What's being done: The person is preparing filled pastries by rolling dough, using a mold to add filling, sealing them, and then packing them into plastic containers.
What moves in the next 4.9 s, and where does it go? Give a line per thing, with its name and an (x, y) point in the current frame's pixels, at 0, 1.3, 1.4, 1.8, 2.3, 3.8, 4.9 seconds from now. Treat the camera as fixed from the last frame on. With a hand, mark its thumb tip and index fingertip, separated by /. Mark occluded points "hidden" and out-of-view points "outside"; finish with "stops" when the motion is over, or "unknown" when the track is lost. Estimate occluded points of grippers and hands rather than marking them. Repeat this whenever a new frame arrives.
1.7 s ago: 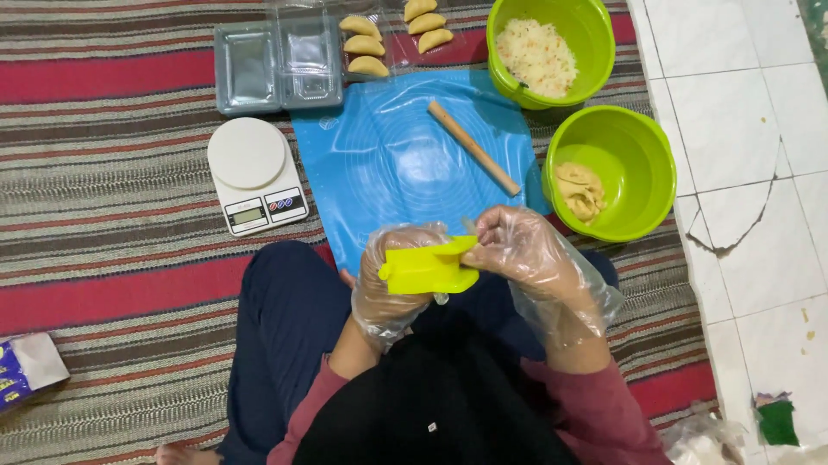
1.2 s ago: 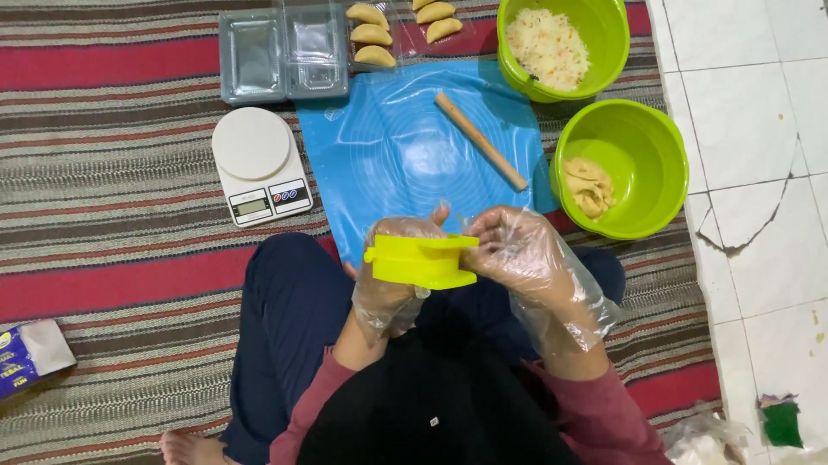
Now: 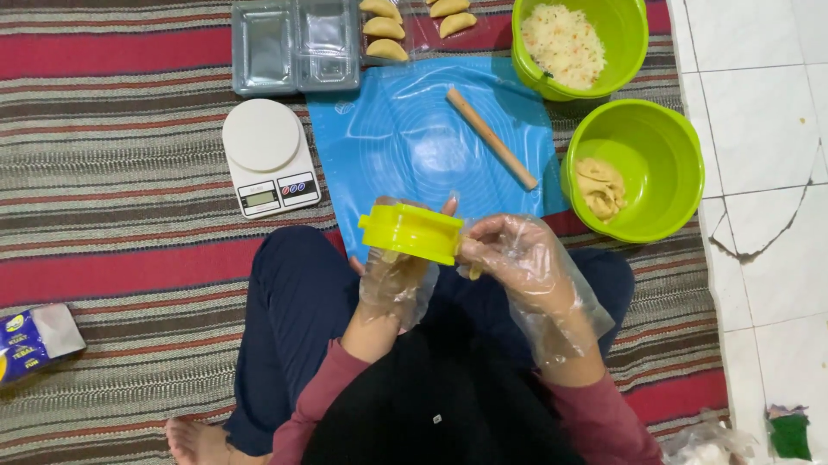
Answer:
yellow-green pastry mold: (411, 232) (416, 227) (406, 224) (405, 222) (403, 217) (396, 215) (421, 210)
small scrap of dough: (474, 271) (501, 240) (528, 239) hidden hidden hidden hidden
left hand: (409, 259)/(399, 223) (398, 232)/(400, 215) (395, 227)/(398, 211) (395, 224)/(397, 209) (392, 220)/(394, 205) (388, 215)/(390, 201) (398, 224)/(397, 205)
right hand: (457, 254)/(466, 234) (487, 239)/(495, 221) (511, 219)/(522, 207) (636, 183)/(618, 184) (576, 209)/(577, 176) (562, 185)/(554, 180) (559, 204)/(592, 181)

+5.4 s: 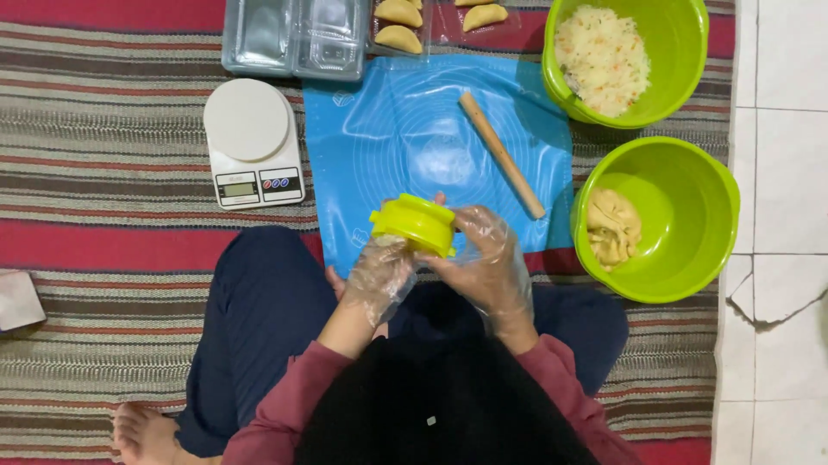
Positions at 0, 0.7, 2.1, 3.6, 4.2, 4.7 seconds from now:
yellow-green pastry mold: (414, 223) (424, 235) (430, 229) (445, 225) (415, 246) (407, 242)
left hand: (415, 258)/(406, 223) (435, 247)/(419, 210) (434, 249)/(412, 216) (433, 245)/(425, 213) (431, 256)/(413, 210) (416, 239)/(410, 209)
right hand: (416, 262)/(441, 215) (426, 245)/(448, 226) (435, 244)/(453, 219) (436, 247)/(470, 205) (412, 270)/(446, 240) (398, 271)/(442, 237)

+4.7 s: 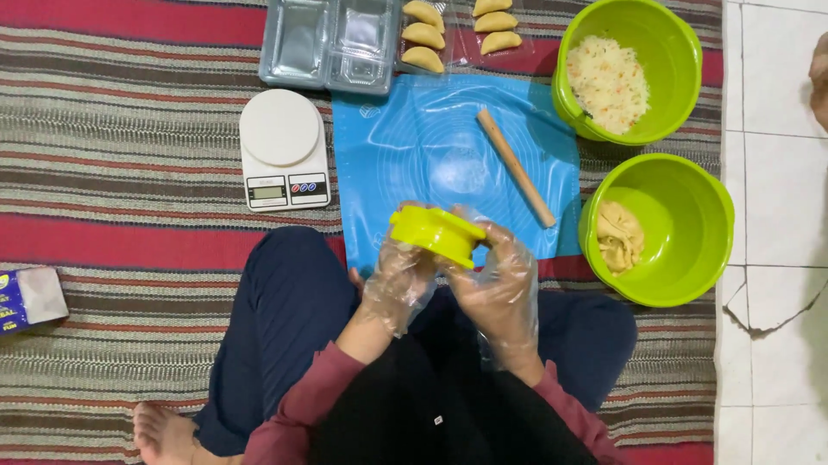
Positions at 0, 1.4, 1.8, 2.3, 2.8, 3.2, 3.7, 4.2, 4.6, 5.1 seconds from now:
yellow-green pastry mold: (436, 235) (579, 215) (585, 217) (491, 191) (477, 189) (471, 185) (467, 191) (458, 200) (454, 209) (453, 209)
left hand: (442, 235)/(434, 209) (449, 249)/(450, 246) (447, 253)/(447, 253) (437, 200)/(434, 163) (444, 185)/(457, 160) (392, 166)/(359, 138) (422, 203)/(406, 179) (459, 207)/(450, 199) (463, 218)/(453, 198) (462, 215)/(452, 199)
right hand: (431, 258)/(473, 226) (575, 211)/(595, 201) (582, 213)/(600, 204) (484, 195)/(503, 181) (471, 188)/(486, 184) (467, 187)/(486, 179) (460, 191)/(475, 181) (454, 205)/(470, 183) (443, 224)/(459, 200) (444, 222)/(460, 199)

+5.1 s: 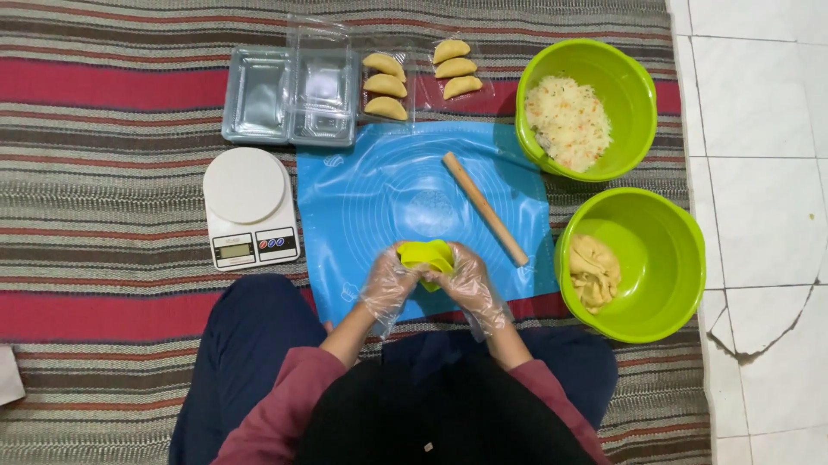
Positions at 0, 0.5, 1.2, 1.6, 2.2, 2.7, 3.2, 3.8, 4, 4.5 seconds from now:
left hand: (435, 266)/(424, 249) (424, 248)/(409, 231) (405, 244)/(411, 225) (402, 241)/(404, 222) (428, 266)/(409, 229) (425, 267)/(409, 229) (411, 264)/(412, 228) (414, 278)/(421, 234) (419, 281)/(424, 230) (440, 279)/(426, 235)
right hand: (417, 274)/(433, 248) (416, 265)/(438, 238) (424, 264)/(446, 244) (439, 263)/(439, 244) (438, 263)/(443, 255) (443, 260)/(448, 257) (462, 251)/(465, 245) (468, 241)/(468, 236) (445, 251)/(459, 233) (434, 259)/(441, 240)

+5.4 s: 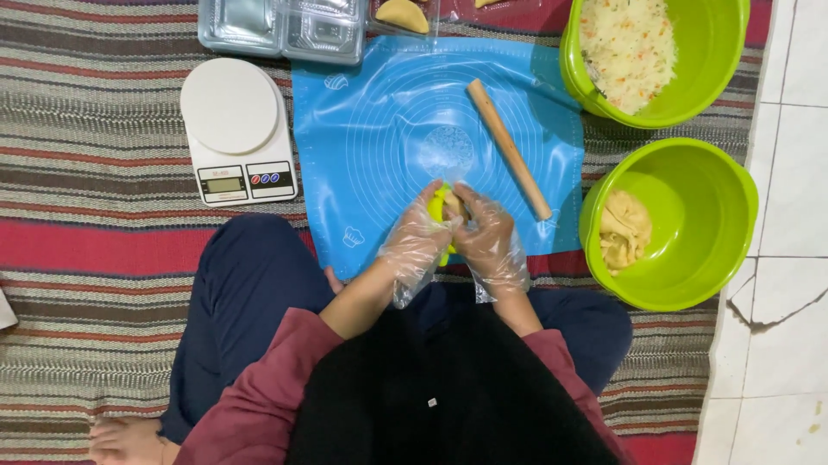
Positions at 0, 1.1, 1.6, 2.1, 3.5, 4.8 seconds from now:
yellow-green pastry mold: (442, 220) (423, 205) (416, 193) (418, 174) stops
single half-moon pastry: (453, 207) (490, 195) (489, 194) (482, 188) (486, 181) hidden
clear hinged container with three pastries: (402, 10) (402, 10) (402, 10) (402, 10) outside (448, 219)
left hand: (456, 223)/(438, 183) (414, 219)/(411, 166) (411, 184)/(395, 162) (394, 59)/(391, 56) outside (379, 203)/(396, 190)
right hand: (458, 213)/(458, 187) (522, 179)/(498, 164) (520, 178)/(497, 165) (507, 169)/(489, 163) (486, 172)/(488, 161) (529, 192)/(471, 161)

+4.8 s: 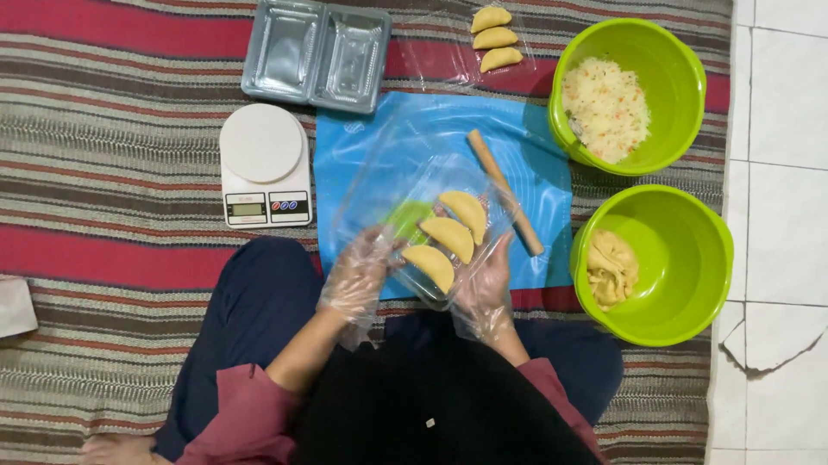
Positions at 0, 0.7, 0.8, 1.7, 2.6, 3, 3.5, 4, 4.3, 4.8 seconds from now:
clear hinged container with three pastries: (437, 232) (432, 224) (433, 218) (442, 218) (439, 211) (439, 214) (437, 225) (434, 227) (421, 240) (407, 247)
left hand: (383, 240)/(398, 230) (463, 271)/(408, 191) (465, 268)/(405, 191) (457, 272)/(400, 188) (464, 270)/(401, 187) (440, 274)/(416, 195) (420, 238)/(399, 188) (409, 238)/(397, 190) (331, 208)/(395, 203) (374, 211)/(436, 219)
right hand: (515, 229)/(464, 204) (448, 253)/(446, 209) (444, 260)/(444, 215) (440, 266)/(437, 231) (437, 266)/(461, 222) (437, 272)/(460, 242) (436, 265)/(459, 238) (438, 265)/(473, 210) (444, 263)/(465, 218) (438, 257)/(455, 256)

